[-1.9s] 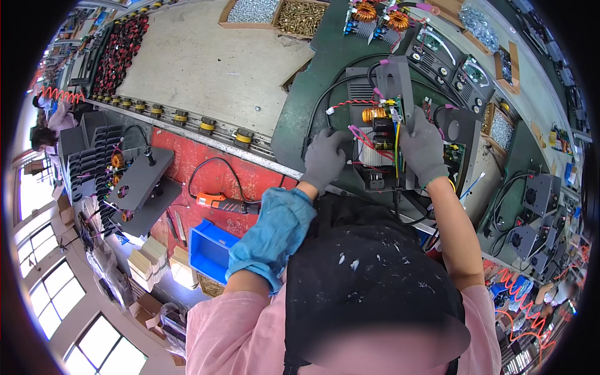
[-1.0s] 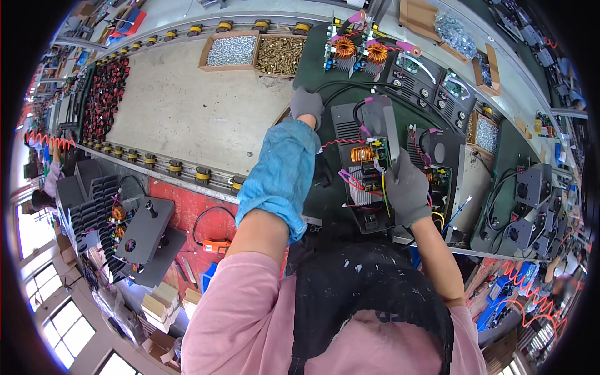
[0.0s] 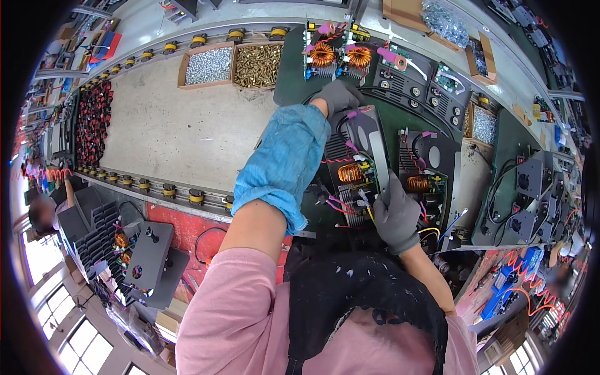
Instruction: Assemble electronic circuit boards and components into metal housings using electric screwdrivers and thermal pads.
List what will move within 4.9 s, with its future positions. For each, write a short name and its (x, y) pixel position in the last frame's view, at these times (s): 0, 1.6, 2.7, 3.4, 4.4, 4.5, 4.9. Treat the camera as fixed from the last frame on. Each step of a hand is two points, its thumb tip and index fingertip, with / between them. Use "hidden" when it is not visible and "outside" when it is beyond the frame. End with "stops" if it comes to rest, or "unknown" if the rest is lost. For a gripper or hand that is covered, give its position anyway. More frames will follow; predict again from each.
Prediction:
grey metal housing with wired circuit board: (359, 169) hidden hidden hidden (371, 181) stops
black power cable: (352, 94) hidden hidden hidden hidden hidden (296, 177)
grey metal plate with round hole: hidden outside outside (222, 349) (219, 298) (221, 309) (221, 308)
grey metal plate with round hole: hidden (380, 372) (377, 370) outside (284, 372) (280, 358) (270, 308)
left hand: (360, 104)/(360, 101) outside outside outside outside (264, 369)/(259, 364) (250, 318)/(243, 313)
right hand: (383, 198)/(391, 171) (246, 319)/(231, 306) outside (229, 360)/(215, 353) (243, 300)/(236, 301) (238, 310)/(232, 302) (264, 292)/(262, 286)

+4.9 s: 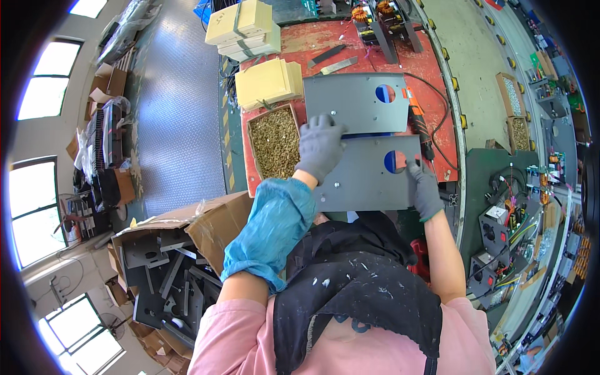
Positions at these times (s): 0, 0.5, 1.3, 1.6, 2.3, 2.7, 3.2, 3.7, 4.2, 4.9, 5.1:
yellow insulating sheet: (262, 82) (262, 82) (248, 78) (282, 71) (346, 101) (344, 101) (343, 96) stops
yellow insulating sheet: hidden hidden hidden hidden (263, 83) (263, 83) (263, 84) (250, 86) (355, 169) (351, 164) (349, 164)
left hand: (346, 147)/(348, 136) (327, 143)/(322, 134) (235, 99)/(230, 97) (264, 98)/(265, 97) (326, 111)/(318, 116) (325, 111)/(316, 115) (296, 95)/(281, 95) (229, 93)/(229, 94) (330, 178)/(324, 182) (329, 175)/(319, 181) (328, 174)/(317, 180)
right hand: (412, 162)/(407, 158) (407, 156)/(419, 147) (289, 82)/(287, 67) (310, 69)/(314, 58) (377, 103)/(384, 98) (374, 105)/(381, 98) (386, 97)/(393, 88) (376, 93)/(379, 82) (378, 162)/(383, 157) (374, 155)/(385, 146) (372, 155)/(383, 146)

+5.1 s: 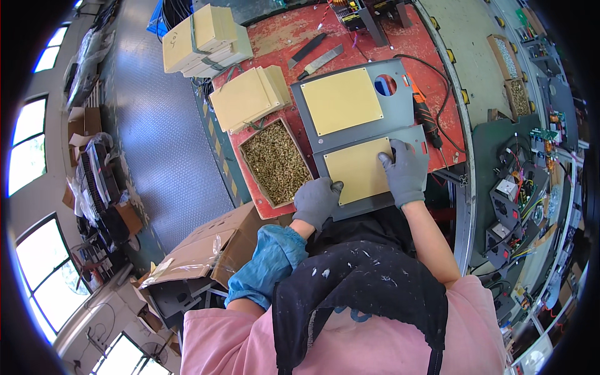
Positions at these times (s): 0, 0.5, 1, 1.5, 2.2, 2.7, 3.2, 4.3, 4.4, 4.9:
yellow insulating sheet: (360, 171) (347, 168) (361, 168) stops
green circuit board with heatsink and coil: hidden (565, 148) (547, 141) (567, 136) (478, 269) (361, 310) (313, 232) (341, 99) stops
green circuit board with heatsink and coil: hidden hidden (537, 154) (560, 156) (444, 200) (349, 242) (343, 221) (311, 235) (311, 234) (316, 232)
left hand: (341, 184)/(329, 191) (325, 184)/(311, 192) (359, 181)/(354, 187) (412, 181)/(410, 166) (453, 170)/(479, 178) (341, 233)/(381, 217) (308, 199)/(335, 174) (266, 254)/(277, 230) (268, 253)/(278, 229) (271, 251)/(283, 229)
right hand: (382, 156)/(393, 144) (493, 167)/(504, 158) (548, 154)/(549, 138) (571, 161)/(571, 154) (508, 217)/(500, 212) (398, 284)/(376, 284) (353, 200)/(330, 168) (355, 78)/(343, 59) unknown

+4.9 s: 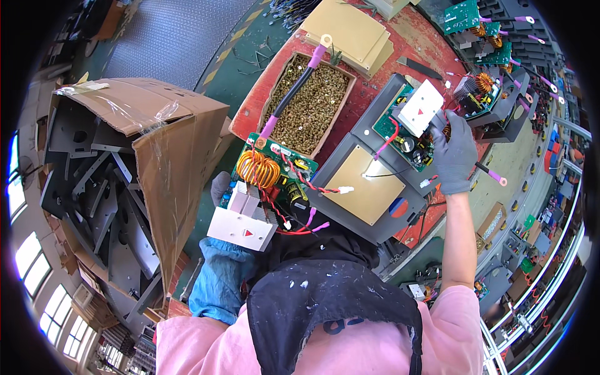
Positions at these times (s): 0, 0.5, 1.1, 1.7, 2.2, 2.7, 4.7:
yellow insulating sheet: (365, 186) (365, 186) (365, 186) (376, 195) hidden hidden hidden
green circuit board with heatsink and coil: (267, 190) (268, 193) (337, 235) (407, 245) (369, 202) (370, 187) (374, 191)
orange and black electric screwdriver: (432, 194) (432, 194) (432, 194) (432, 194) hidden hidden (482, 316)
left hand: (218, 171)/(248, 161) (224, 175)/(251, 171) (339, 172)/(378, 193) (386, 193)/(388, 176) (433, 182)/(445, 173) (316, 197)/(328, 159) (287, 122)/(301, 112)
right hand: (437, 129)/(449, 111) (435, 128)/(447, 110) (353, 256)/(351, 243) (426, 257)/(440, 247) (390, 203)/(398, 182) (385, 191)/(397, 174) (480, 314)/(489, 295)

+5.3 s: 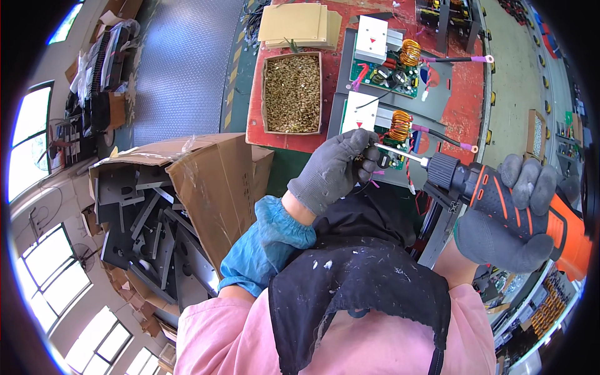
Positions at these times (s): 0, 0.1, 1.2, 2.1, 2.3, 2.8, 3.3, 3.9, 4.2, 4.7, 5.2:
orange and black electric screwdriver: (516, 208) (512, 208) (518, 207) (497, 139) (488, 130) (482, 126) (524, 179) (526, 211) (495, 207) (476, 211) (459, 225)
handful of brass screws: (360, 157) (363, 157) (388, 154) hidden hidden hidden (382, 139) (362, 134) (354, 132) (354, 132) hidden
left hand: (360, 131)/(376, 140) (363, 130)/(377, 143) (397, 122)/(394, 155) (375, 112)/(370, 130) (377, 112)/(370, 131) (378, 113)/(370, 133) (384, 110)/(388, 138) (376, 106)/(382, 144) (357, 114)/(369, 112) (356, 113)/(366, 112) (367, 119)/(373, 125)
right hand: (542, 254)/(541, 201) (540, 257)/(538, 207) (538, 254)/(548, 203) (468, 117)/(495, 97) (451, 114)/(471, 93) (464, 108)/(463, 87) (563, 238)/(571, 151) (542, 246)/(555, 176) (482, 201)/(501, 165) (450, 197)/(465, 175) (422, 207)/(449, 182)

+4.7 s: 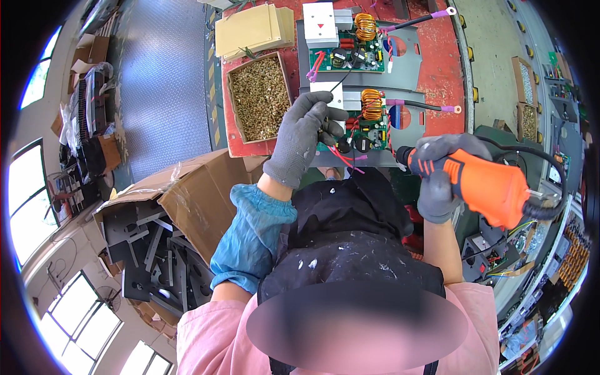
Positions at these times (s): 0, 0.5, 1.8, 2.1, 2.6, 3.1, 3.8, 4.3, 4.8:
orange and black electric screwdriver: (469, 180) (450, 200) (461, 188) (454, 207) (453, 212) (468, 186) (469, 138) (416, 154) (470, 168)
handful of brass screws: (323, 124) hidden hidden hidden hidden (308, 126) hidden hidden hidden
left hand: (321, 104)/(332, 100) (331, 108)/(341, 112) (329, 102)/(340, 106) (331, 106)/(340, 109) (335, 106)/(344, 110) (315, 108)/(324, 112) (323, 157)/(309, 146) (322, 153)/(310, 145) (307, 152)/(301, 146)
right hand: (433, 172)/(448, 142) (404, 189)/(430, 154) (410, 168)/(438, 140) (414, 202)/(441, 162) (412, 208)/(440, 165) (430, 180)/(445, 148) (456, 141)/(458, 118) (409, 154)/(406, 150) (461, 160)/(455, 135)

